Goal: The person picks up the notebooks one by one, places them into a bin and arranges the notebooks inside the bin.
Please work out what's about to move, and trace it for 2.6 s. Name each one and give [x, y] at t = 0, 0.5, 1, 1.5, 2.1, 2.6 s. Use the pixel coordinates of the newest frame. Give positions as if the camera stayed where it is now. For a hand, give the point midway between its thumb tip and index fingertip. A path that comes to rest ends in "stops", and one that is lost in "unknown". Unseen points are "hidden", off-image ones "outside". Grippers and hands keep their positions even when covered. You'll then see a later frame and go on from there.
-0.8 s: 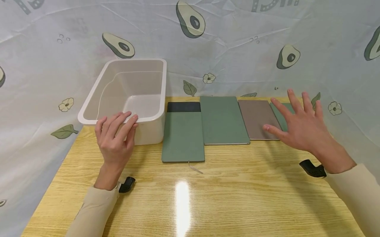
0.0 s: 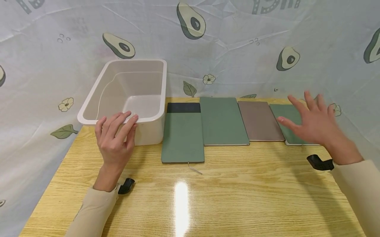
right hand: [280, 107] [281, 123] [282, 128] [284, 128] stops

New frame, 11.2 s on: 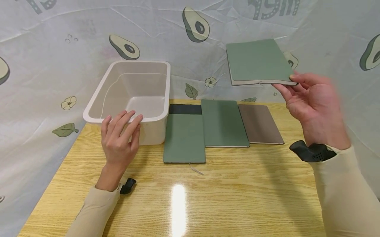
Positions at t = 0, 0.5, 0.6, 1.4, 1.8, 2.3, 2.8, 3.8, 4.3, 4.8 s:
small green notebook: [258, 63] [238, 64] [235, 65] [209, 67] [196, 66] [182, 68] [170, 68] [164, 71] [158, 78] [153, 83]
right hand: [293, 76] [270, 74] [265, 74] [234, 73] [220, 72] [205, 74] [190, 74] [182, 74] [174, 80] [167, 83]

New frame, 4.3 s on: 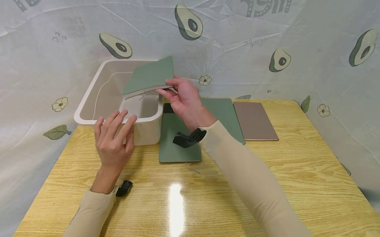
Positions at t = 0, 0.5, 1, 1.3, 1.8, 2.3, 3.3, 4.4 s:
small green notebook: [151, 77] [145, 82] [141, 87] [141, 92] [143, 96] [142, 101] [149, 110] [149, 110]
right hand: [167, 79] [160, 83] [151, 86] [149, 90] [146, 94] [143, 91] [131, 86] [135, 84]

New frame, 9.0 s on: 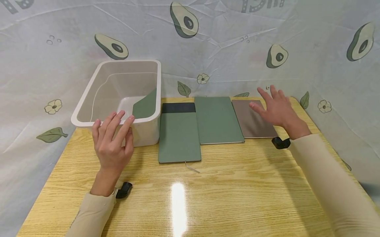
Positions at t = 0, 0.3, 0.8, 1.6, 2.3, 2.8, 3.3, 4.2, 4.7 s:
right hand: [251, 97] [247, 105] [245, 116] [249, 115] [280, 106] [288, 109] [287, 108] [268, 118] unknown

